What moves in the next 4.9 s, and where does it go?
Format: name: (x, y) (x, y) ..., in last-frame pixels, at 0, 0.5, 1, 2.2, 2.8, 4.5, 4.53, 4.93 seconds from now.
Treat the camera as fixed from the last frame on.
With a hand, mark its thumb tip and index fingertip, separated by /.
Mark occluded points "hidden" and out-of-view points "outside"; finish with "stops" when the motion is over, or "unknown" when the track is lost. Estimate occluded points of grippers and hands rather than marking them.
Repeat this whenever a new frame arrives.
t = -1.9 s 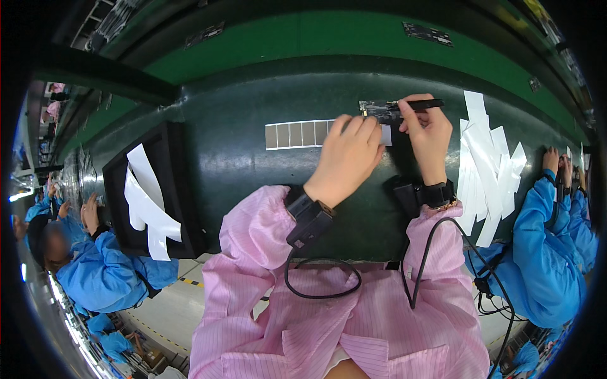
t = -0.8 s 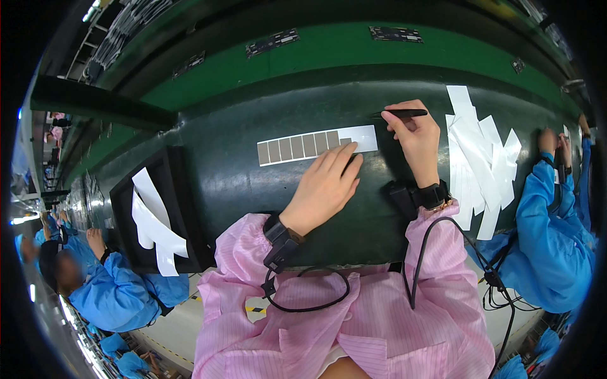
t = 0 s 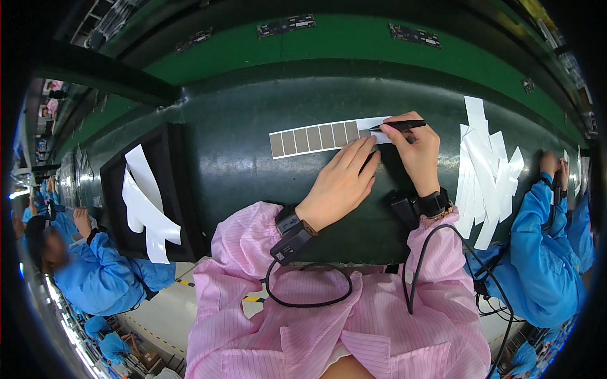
black tweezers: (398, 125) (399, 127) (401, 124) (429, 114) (445, 110) (417, 103) stops
black circuit board: (414, 36) (414, 36) (414, 36) (414, 36) (388, 34) (400, 123) stops
right hand: (386, 126)/(388, 121) (385, 126)/(387, 121) (386, 124)/(389, 120) (421, 110)/(421, 107) (435, 105)/(433, 102) (406, 100)/(403, 104) stops

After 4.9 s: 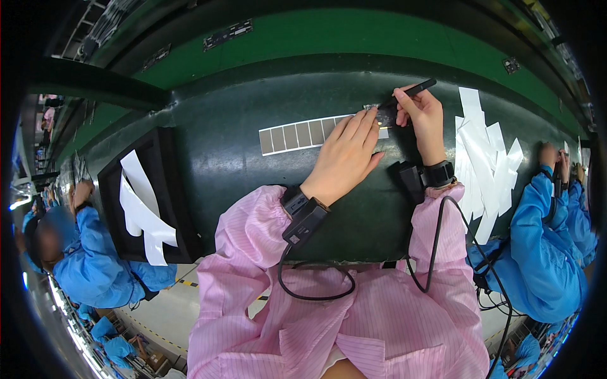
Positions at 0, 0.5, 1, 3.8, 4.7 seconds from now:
black tweezers: (408, 93) (399, 112) (386, 116) hidden (435, 107)
left hand: (378, 156)/(376, 123) (371, 180)/(370, 145) (371, 179)/(370, 145) (376, 180)/(377, 145) (387, 134)/(387, 108)
right hand: (396, 91)/(394, 93) (383, 114)/(385, 108) (369, 118)/(372, 114) unknown

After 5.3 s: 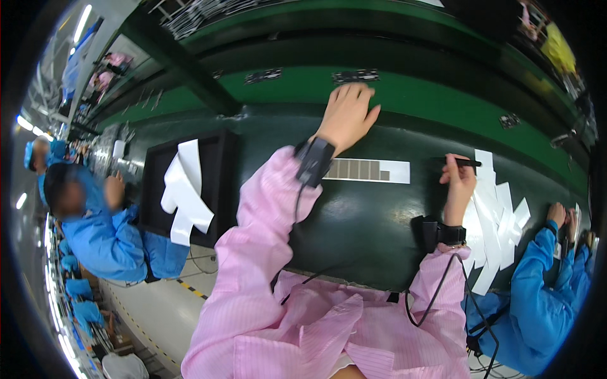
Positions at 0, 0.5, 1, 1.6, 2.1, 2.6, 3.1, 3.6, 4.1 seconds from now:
black tweezers: (457, 161) (428, 165) (422, 169) (419, 169) (418, 170) (421, 169) (446, 164) (494, 173) (503, 181)
black circuit board: (509, 120) (509, 120) (509, 120) (509, 120) (509, 120) (509, 120) (509, 120) (509, 120) (491, 116)
left hand: (375, 110)/(371, 93) (381, 204)/(390, 188) (383, 206)/(393, 187) (385, 208)/(395, 186) (384, 208)/(396, 186) (387, 207)/(397, 183) (396, 190)/(396, 182) (459, 112)/(454, 105) (479, 122)/(479, 103)
right hand: (450, 157)/(448, 157) (419, 165)/(419, 159) (412, 169)/(415, 166) (410, 169)/(413, 165) (410, 170)/(411, 167) (411, 168)/(413, 165) (444, 160)/(444, 158) (499, 172)/(495, 168) (508, 180)/(504, 177)

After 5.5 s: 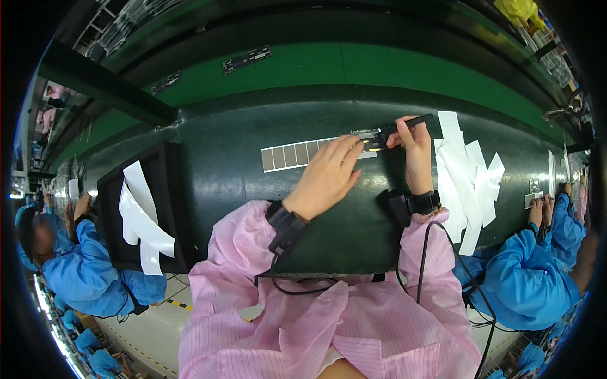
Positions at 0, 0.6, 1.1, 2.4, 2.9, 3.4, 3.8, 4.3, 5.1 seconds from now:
black tweezers: (406, 124) (391, 118) (389, 118) (385, 135) (375, 141) (374, 140) (374, 139) (404, 131) (392, 131)
left hand: (357, 174)/(361, 143) (361, 183)/(362, 151) (361, 183)/(362, 152) (353, 197)/(354, 167) unknown
right hand: (399, 121)/(397, 121) (384, 115)/(382, 116) (380, 117)/(381, 118) (375, 138)/(376, 133) (364, 144)/(366, 138) unknown

